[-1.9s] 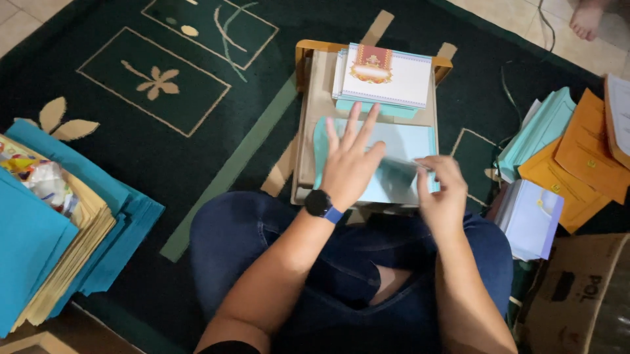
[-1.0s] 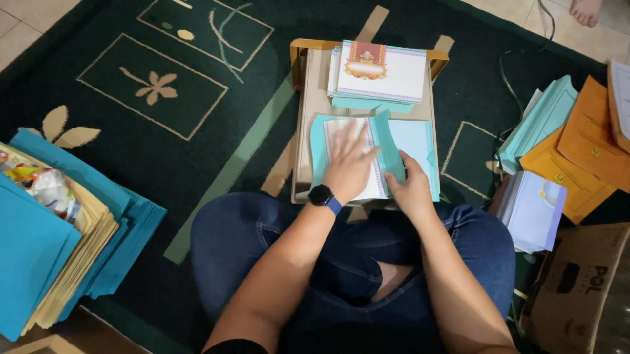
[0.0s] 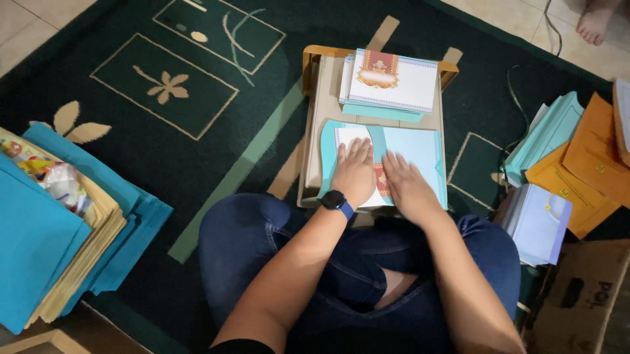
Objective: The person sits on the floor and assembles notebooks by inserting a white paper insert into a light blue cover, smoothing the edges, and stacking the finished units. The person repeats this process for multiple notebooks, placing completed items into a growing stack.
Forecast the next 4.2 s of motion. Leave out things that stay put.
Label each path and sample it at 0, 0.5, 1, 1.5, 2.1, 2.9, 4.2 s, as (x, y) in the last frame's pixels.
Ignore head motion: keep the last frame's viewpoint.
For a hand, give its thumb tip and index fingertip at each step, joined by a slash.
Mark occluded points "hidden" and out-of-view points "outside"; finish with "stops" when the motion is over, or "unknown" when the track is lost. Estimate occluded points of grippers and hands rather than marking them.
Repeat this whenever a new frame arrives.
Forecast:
light blue and white folding card: (363, 165) (374, 166) (364, 164) (368, 167) (361, 169) (408, 139) hidden
stack of folded cards: (390, 85) (390, 85) (390, 85) (390, 85) (390, 85) (390, 85) (421, 111)
left hand: (371, 168)/(371, 147) (374, 176)/(393, 168) (377, 168)/(390, 160) (373, 168)/(372, 148) (371, 220)/(376, 170) (371, 132)/(366, 124) (390, 107)/(372, 81)
right hand: (389, 182)/(384, 157) (423, 174)/(413, 169) (401, 183)/(392, 180) (383, 156)/(378, 134) (401, 196)/(389, 179) (443, 147)/(449, 135) (441, 126)/(452, 125)

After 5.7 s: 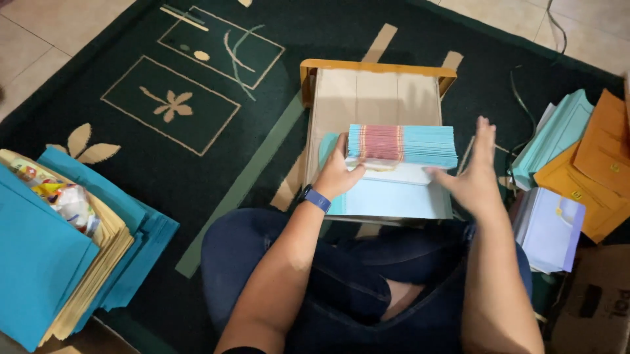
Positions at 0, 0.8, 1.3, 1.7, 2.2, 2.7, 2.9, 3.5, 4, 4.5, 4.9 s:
stack of folded cards: (402, 152) (401, 156) (401, 138) (388, 93) (385, 96) (376, 97) (378, 100) (382, 92) stops
light blue and white folding card: (389, 195) (389, 195) (389, 195) (389, 195) (389, 195) (389, 195) (389, 195) (389, 195) (384, 173) (367, 168) (362, 174)
left hand: (360, 167)/(357, 138) (365, 168)/(350, 135) (370, 146)/(353, 130) (368, 100)/(352, 99) (377, 102)/(376, 77) (376, 102)/(374, 79) (366, 105)/(376, 82) (377, 171)/(380, 146) (393, 183)/(395, 164) (355, 145)/(357, 142) (378, 171)/(379, 150)
right hand: (430, 174)/(482, 118) (418, 178)/(425, 157) (424, 155)/(434, 140) (407, 97)/(418, 100) (403, 98)/(406, 67) (381, 101)/(391, 78) (386, 102)/(397, 81) (428, 136)/(450, 116) (426, 185)/(453, 170) (388, 186)/(387, 182) (395, 185)/(389, 163)

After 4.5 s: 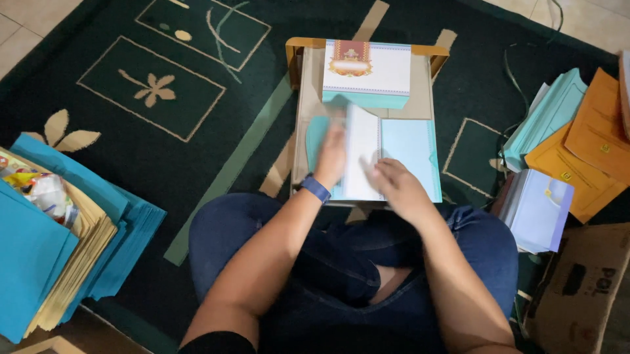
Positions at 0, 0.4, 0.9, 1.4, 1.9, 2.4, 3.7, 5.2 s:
light blue and white folding card: (354, 152) (351, 158) (350, 156) (356, 156) (378, 121) (360, 154) (356, 158) (358, 158)
left hand: (341, 129)/(343, 126) (367, 156)/(368, 133) (364, 151)/(366, 132) (358, 153)/(371, 120) (354, 128)/(350, 125) (359, 155)/(364, 140) (362, 159)/(364, 138) (364, 153)/(363, 134)
right hand: (374, 170)/(375, 167) (384, 169)/(378, 147) (365, 202)/(382, 171) (377, 185)/(383, 169) (411, 153)/(430, 135) (397, 168)/(398, 153) (384, 195)/(381, 176) (373, 146)/(371, 124)

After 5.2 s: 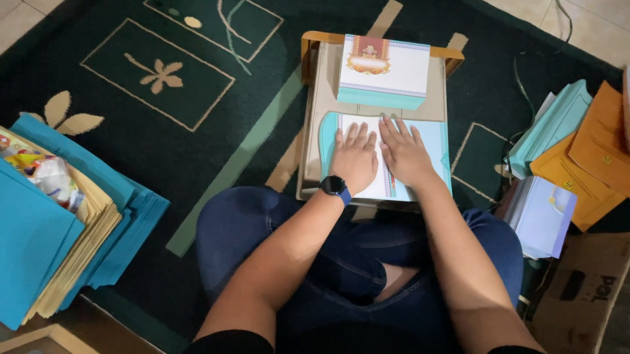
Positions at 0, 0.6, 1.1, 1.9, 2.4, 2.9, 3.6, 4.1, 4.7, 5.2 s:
light blue and white folding card: (367, 157) (366, 170) (416, 152) (389, 64) (380, 60) stops
light blue and white folding card: hidden hidden (380, 167) (380, 167) (381, 153) (402, 155) (375, 154) (356, 155) (354, 157) (373, 170)
left hand: (374, 152)/(374, 133) (367, 219)/(383, 168) (384, 143)/(391, 143) (364, 151)/(357, 130) (394, 173)/(395, 149) (396, 175)/(397, 152) (350, 119)/(359, 113) (375, 161)/(377, 137) (370, 155)/(370, 131) (384, 153)/(399, 141)
right hand: (384, 145)/(382, 123) (438, 170)/(426, 157) (442, 167)/(451, 148) (425, 69)/(447, 51) (431, 167)/(451, 161) (446, 170)/(455, 151) (388, 186)/(386, 172) (386, 152)/(385, 130) (378, 184)/(390, 174) (404, 177)/(399, 157)

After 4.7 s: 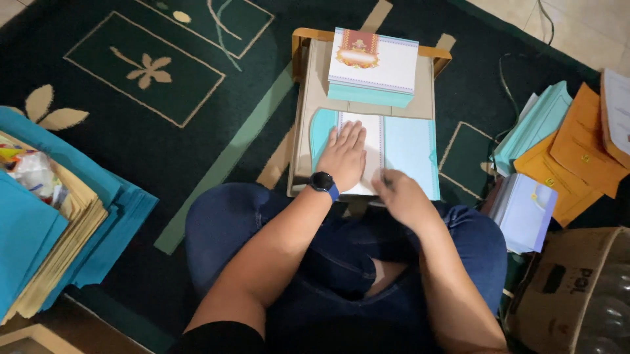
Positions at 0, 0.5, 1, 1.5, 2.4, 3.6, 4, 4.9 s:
light blue and white folding card: (349, 152) (366, 164) (376, 140) (354, 158) (350, 160) (347, 159) (349, 158) (409, 141)
left hand: (364, 151)/(364, 129) (378, 149)/(393, 138) (346, 133)/(338, 124) (366, 148)/(364, 117) (364, 154)/(358, 138) (360, 147)/(355, 130) (357, 148)/(356, 130) (367, 139)/(371, 126)
right hand: (372, 181)/(383, 171) (398, 173)/(393, 154) (394, 168)/(399, 145) (386, 176)/(377, 170) (395, 198)/(376, 166) (375, 164)/(366, 148) (377, 169)/(368, 144) (422, 159)/(430, 146)

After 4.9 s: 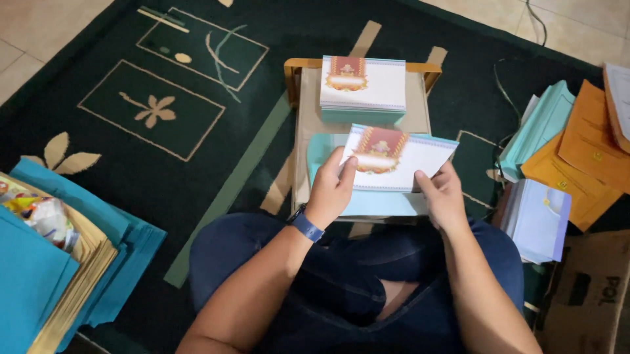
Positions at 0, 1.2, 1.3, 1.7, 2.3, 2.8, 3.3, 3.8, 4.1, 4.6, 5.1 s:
light blue and white folding card: (397, 159) (360, 85) stops
light blue and white folding card: (374, 197) (374, 197) (374, 197) (369, 174) (374, 175) (359, 176) (343, 177) (342, 178) (338, 179) (322, 193) (360, 166)
left hand: (354, 161)/(357, 148) (353, 119)/(335, 80) (354, 117)/(341, 86) (383, 199)/(380, 170) (386, 199)/(379, 168) (367, 179)/(369, 163) (363, 170)/(361, 146) (361, 167)/(353, 146) (375, 200)/(384, 178) (361, 215)/(363, 165) (327, 130)/(328, 130)
right hand: (416, 174)/(423, 159) (394, 119)/(417, 93) (420, 140)/(439, 119) (411, 189)/(437, 175) (430, 187)/(442, 165) (423, 188)/(381, 185) (383, 192)/(375, 172) (370, 187)/(376, 161) (418, 162)/(417, 145) (444, 155)/(423, 152) (420, 162)/(394, 160)

